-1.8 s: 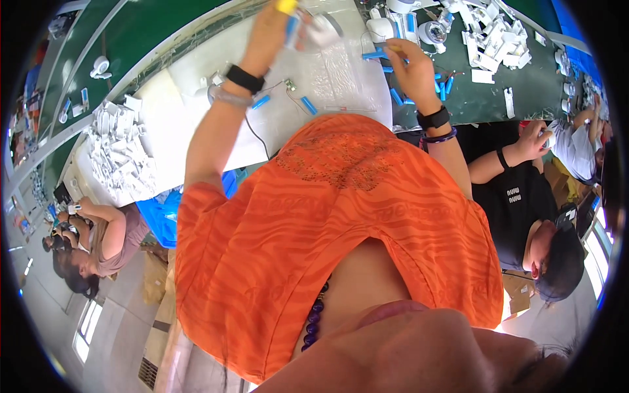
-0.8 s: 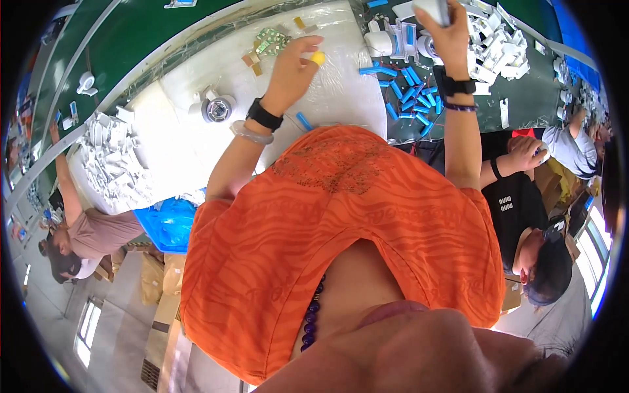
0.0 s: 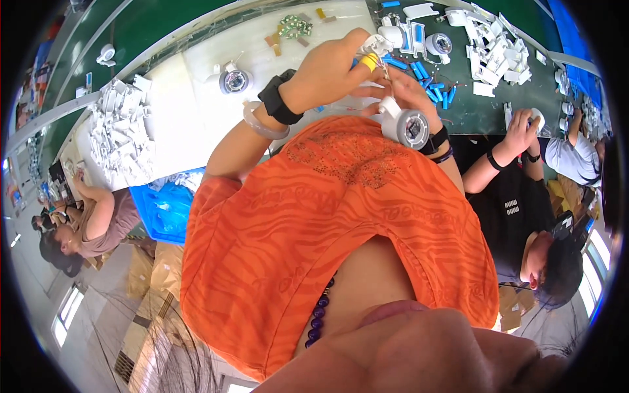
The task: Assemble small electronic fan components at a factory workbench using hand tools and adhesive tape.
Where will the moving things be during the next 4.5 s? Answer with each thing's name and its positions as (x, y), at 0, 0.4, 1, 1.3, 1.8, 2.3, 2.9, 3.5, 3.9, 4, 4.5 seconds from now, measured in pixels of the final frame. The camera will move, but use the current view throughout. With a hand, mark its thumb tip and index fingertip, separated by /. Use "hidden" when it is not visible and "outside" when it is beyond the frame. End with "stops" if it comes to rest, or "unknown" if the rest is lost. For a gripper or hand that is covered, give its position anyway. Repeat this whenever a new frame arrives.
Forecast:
white mini fan assembly with blue battery: (398, 113) (388, 103) (368, 59) (374, 66) (376, 72) (378, 74) (378, 74) (371, 69) (307, 17) outside outside
left hand: (367, 63)/(366, 46) (357, 64)/(366, 43) (362, 71)/(375, 62) (359, 79)/(376, 62) (364, 87)/(379, 67) (366, 90)/(381, 71) (375, 89)/(383, 69) (361, 76)/(372, 66) outside outside (263, 2)/outside
right hand: (401, 80)/(379, 78) (397, 79)/(373, 86) (386, 83)/(392, 75) (386, 87)/(393, 78) (384, 87)/(389, 82) (385, 90)/(389, 85) (384, 90)/(388, 85) (375, 83)/(377, 78) (417, 51)/(418, 41) (437, 45)/(432, 37) (439, 37)/(439, 28)

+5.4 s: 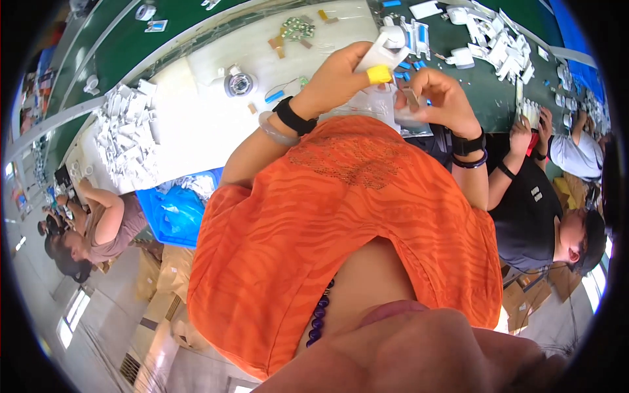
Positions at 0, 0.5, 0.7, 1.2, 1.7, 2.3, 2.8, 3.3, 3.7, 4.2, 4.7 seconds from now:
white mini fan assembly with blue battery: (385, 54) (376, 62) (377, 74) (376, 68) (381, 71) (383, 74) (381, 75) (380, 75) (370, 65) outside hidden
white mini fan assembly with blue battery: (460, 59) (460, 59) (460, 59) (460, 59) (460, 59) (460, 59) (460, 59) (460, 59) (460, 59) (462, 57) (429, 55)
left hand: (385, 75)/(388, 52) (379, 83)/(378, 58) (368, 62)/(382, 55) (365, 80)/(383, 60) (365, 88)/(384, 66) (366, 88)/(385, 70) (376, 92)/(388, 70) (377, 81)/(389, 66) (358, 65)/(370, 59) outside (289, 1)/outside
right hand: (414, 106)/(420, 97) (395, 96)/(400, 89) (399, 76)/(407, 71) (393, 83)/(395, 77) (392, 87)/(393, 79) (394, 86)/(396, 78) (391, 88)/(394, 81) (388, 89)/(391, 81) (378, 78)/(381, 70) (443, 64)/(446, 58) (445, 52)/(440, 49)

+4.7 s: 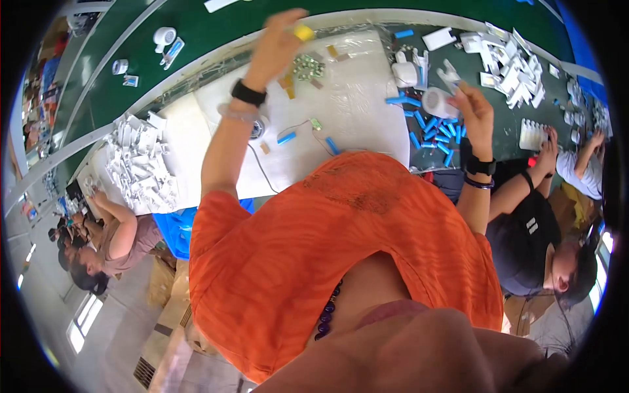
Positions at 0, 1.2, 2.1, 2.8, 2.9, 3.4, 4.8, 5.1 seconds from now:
white mini fan assembly with blue battery: (442, 96) (385, 155) (394, 146) (396, 137) (396, 137) (398, 139) (167, 48) (167, 48)
left hand: (298, 40)/(295, 13) (378, 125)/(392, 111) (377, 153)/(396, 132) (378, 154)/(399, 133) (380, 158)/(400, 135) (394, 163)/(405, 140) (313, 65)/(317, 50) (338, 85)/(343, 73)
right hand: (459, 93)/(454, 88) (416, 142)/(419, 138) (400, 149)/(403, 147) (401, 149)/(405, 147) (401, 151)/(405, 149) (402, 156)/(406, 156) (421, 54)/(423, 48) (417, 61)/(419, 54)

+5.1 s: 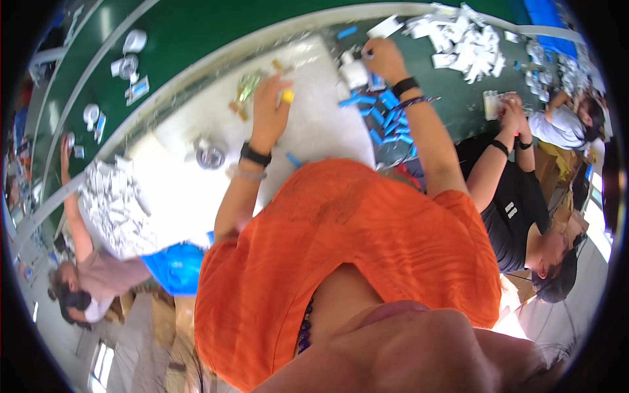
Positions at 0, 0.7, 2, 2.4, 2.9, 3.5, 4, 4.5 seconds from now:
white mini fan assembly with blue battery: (358, 71) (378, 81) (339, 169) (354, 164) (359, 182) (358, 186) (353, 183) (312, 162)
left hand: (286, 98)/(290, 86) (321, 123)/(332, 91) (337, 156)/(345, 143) (341, 152)/(350, 135) (347, 188)/(363, 157) (355, 192)/(367, 162) (355, 188)/(360, 158) (299, 129)/(324, 123)
right hand: (366, 57)/(366, 50) (382, 102)/(390, 95) (356, 166)/(358, 160) (376, 163)/(378, 160) (367, 177)/(371, 180) (366, 175)/(371, 177) (362, 174)/(364, 177) (353, 145)/(355, 135)

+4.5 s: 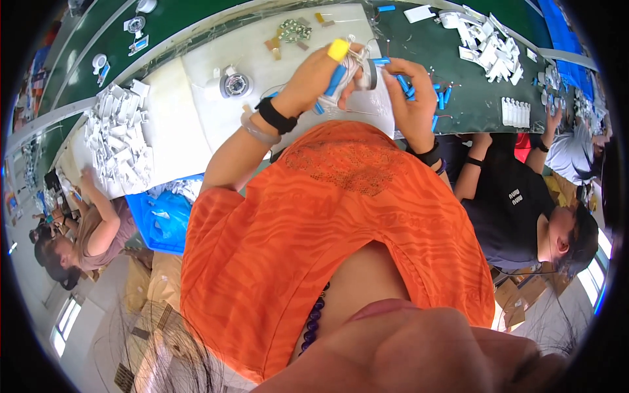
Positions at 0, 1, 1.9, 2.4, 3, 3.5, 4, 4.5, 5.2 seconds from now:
white mini fan assembly with blue battery: (350, 75) hidden hidden (181, 8) stops
blue battery wired to green circuit board: (271, 98) (271, 98) (287, 101) (301, 91) (291, 99) (321, 98) (318, 106) (376, 48) (372, 20)
blue battery with wire leads: (318, 108) (318, 108) (317, 105) (332, 95) (355, 90) (422, 24) outside hidden hidden
left hand: (343, 45)/(363, 54) (208, 41)/(212, 34) (286, 105)/(284, 87) (298, 96)/(298, 79) (328, 67)/(335, 68) (323, 70)/(327, 69) (311, 64)/(324, 77) (377, 32)/(393, 43) (367, 32)/(372, 30)
right hand: (387, 79)/(391, 67) (353, 111)/(353, 104) (320, 112)/(326, 97) (334, 99)/(337, 93) (353, 101)/(356, 93) (416, 33)/(411, 29) outside outside outside

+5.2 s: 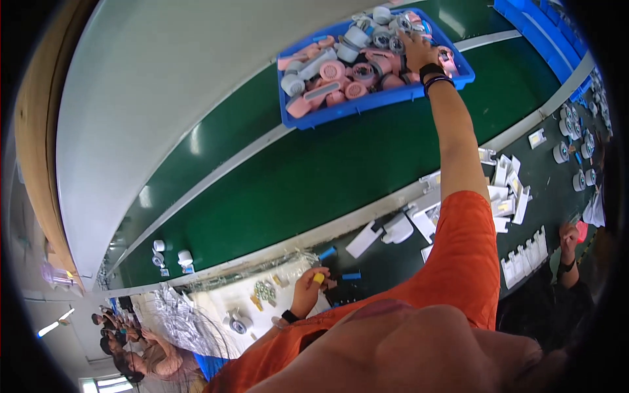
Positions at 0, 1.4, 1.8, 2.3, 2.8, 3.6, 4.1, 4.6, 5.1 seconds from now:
blue battery wired to green circuit board: (327, 255) hidden hidden (243, 342) (237, 353) (235, 357) (235, 359) (235, 358) (226, 375)
white and grey round fan head: (398, 41) (255, 328) (277, 330) (268, 355) (277, 371) (278, 384) (275, 386) (275, 384) outside
left hand: (319, 278)/(326, 272) (263, 322)/(261, 312) (269, 330)/(270, 321) (268, 351)/(261, 338) (263, 365)/(267, 358) (261, 365)/(260, 362) (259, 364)/(257, 364) (261, 365)/(257, 363) (236, 388)/(232, 383)
right hand: (410, 52)/(399, 32) (266, 346)/(241, 302) (284, 340)/(270, 322) (266, 373)/(249, 343) (276, 383)/(269, 357) (272, 392)/(260, 376) (265, 392)/(255, 384) (266, 391)/(256, 382) outside

